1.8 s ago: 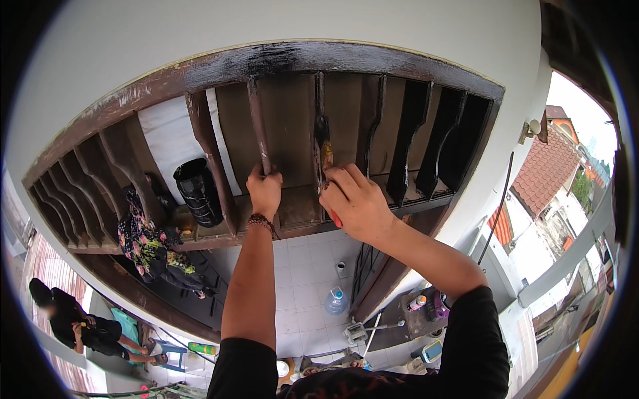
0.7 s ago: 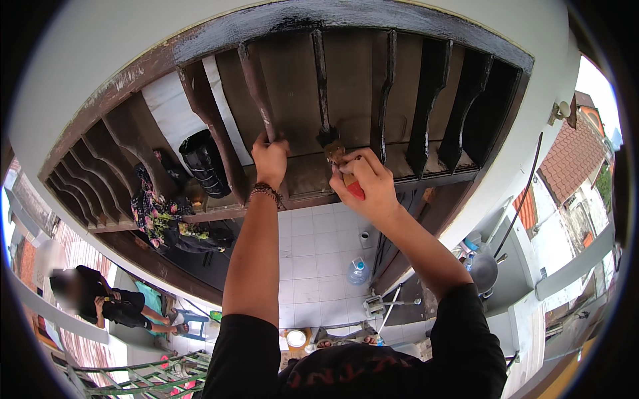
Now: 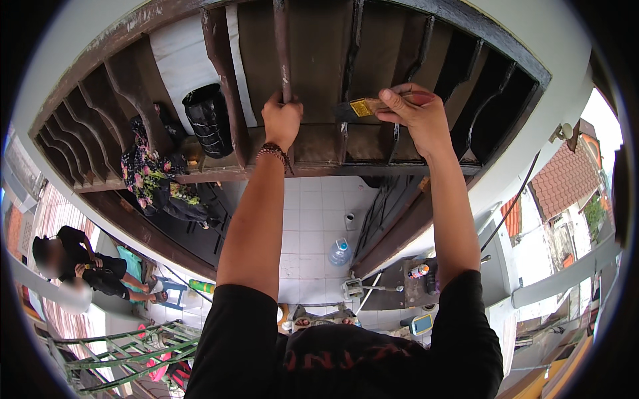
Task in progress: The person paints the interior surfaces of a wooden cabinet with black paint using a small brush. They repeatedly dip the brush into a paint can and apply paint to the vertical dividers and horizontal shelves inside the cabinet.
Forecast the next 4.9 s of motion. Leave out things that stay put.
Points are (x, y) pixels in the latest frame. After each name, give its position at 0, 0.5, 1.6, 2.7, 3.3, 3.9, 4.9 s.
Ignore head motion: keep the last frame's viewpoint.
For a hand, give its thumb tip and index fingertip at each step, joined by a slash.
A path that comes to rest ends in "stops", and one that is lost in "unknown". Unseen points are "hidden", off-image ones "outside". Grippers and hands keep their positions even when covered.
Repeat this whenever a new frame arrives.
small paintbrush with red-tipped handle: (379, 105) (399, 54) (405, 55) (385, 68) (409, 95) (344, 110) (374, 119)
left hand: (295, 105)/(294, 99) (292, 106)/(292, 99) (287, 107)/(287, 100) (283, 109)/(284, 103) (284, 107)/(284, 99) (279, 114)/(280, 103) (277, 106)/(282, 97)
right hand: (388, 84)/(388, 89) (403, 55)/(407, 52) (388, 76)/(398, 63) (375, 72)/(381, 66) (403, 92)/(408, 86) (312, 118)/(335, 108) (358, 117)/(370, 127)

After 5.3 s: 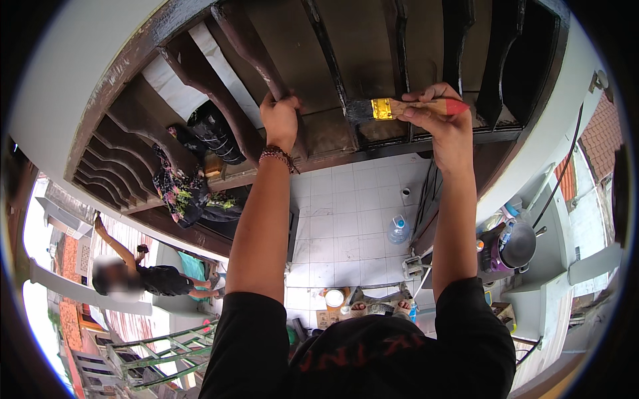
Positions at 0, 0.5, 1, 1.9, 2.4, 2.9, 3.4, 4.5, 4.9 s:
small paintbrush with red-tipped handle: (403, 109) (363, 79) (354, 109) (338, 98) (344, 74) (331, 96) (361, 72) (362, 92) (354, 99)
left hand: (292, 101)/(292, 92) (297, 95)/(298, 92) (301, 93)/(299, 89) (298, 92)/(298, 86) (299, 93)/(299, 87) (300, 90)/(297, 89) (302, 91)/(302, 85) (292, 93)/(293, 89) (289, 94)/(291, 91)
right hand: (408, 110)/(420, 99) (367, 85)/(370, 74) (350, 104)/(354, 93) (334, 109)/(335, 94) (342, 78)/(344, 68) (330, 99)/(325, 84) (350, 75)/(353, 58) (354, 101)/(361, 86) (352, 104)/(357, 90)

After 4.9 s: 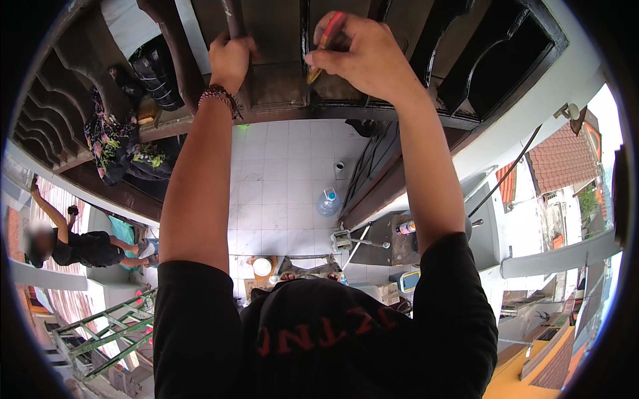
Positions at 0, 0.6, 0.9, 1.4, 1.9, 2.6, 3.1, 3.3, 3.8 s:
small paintbrush with red-tipped handle: (321, 48) (343, 36) (328, 52) (303, 81) (282, 74) (334, 94) (314, 127) (329, 120) (352, 111)
right hand: (318, 52)/(327, 40) (344, 10)/(356, 3) outside (287, 96)/(290, 77) (270, 100)/(263, 84) (338, 106)/(332, 99) (310, 132)/(311, 127) (325, 131)/(333, 127) (356, 120)/(367, 121)

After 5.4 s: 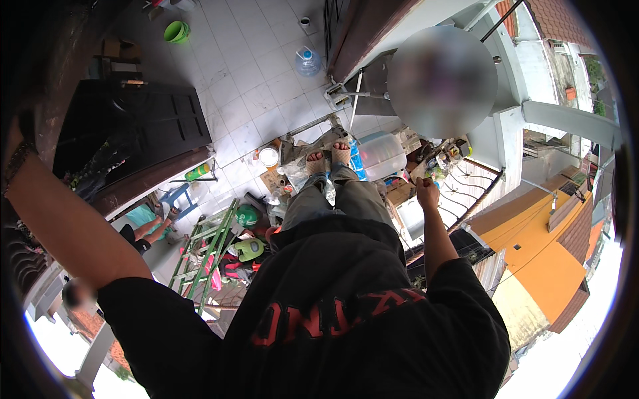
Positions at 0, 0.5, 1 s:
small paintbrush with red-tipped handle: (423, 178) (420, 183) (393, 203)
right hand: (417, 177)/(420, 182) (417, 182)/(420, 188) (394, 212)/(393, 208)

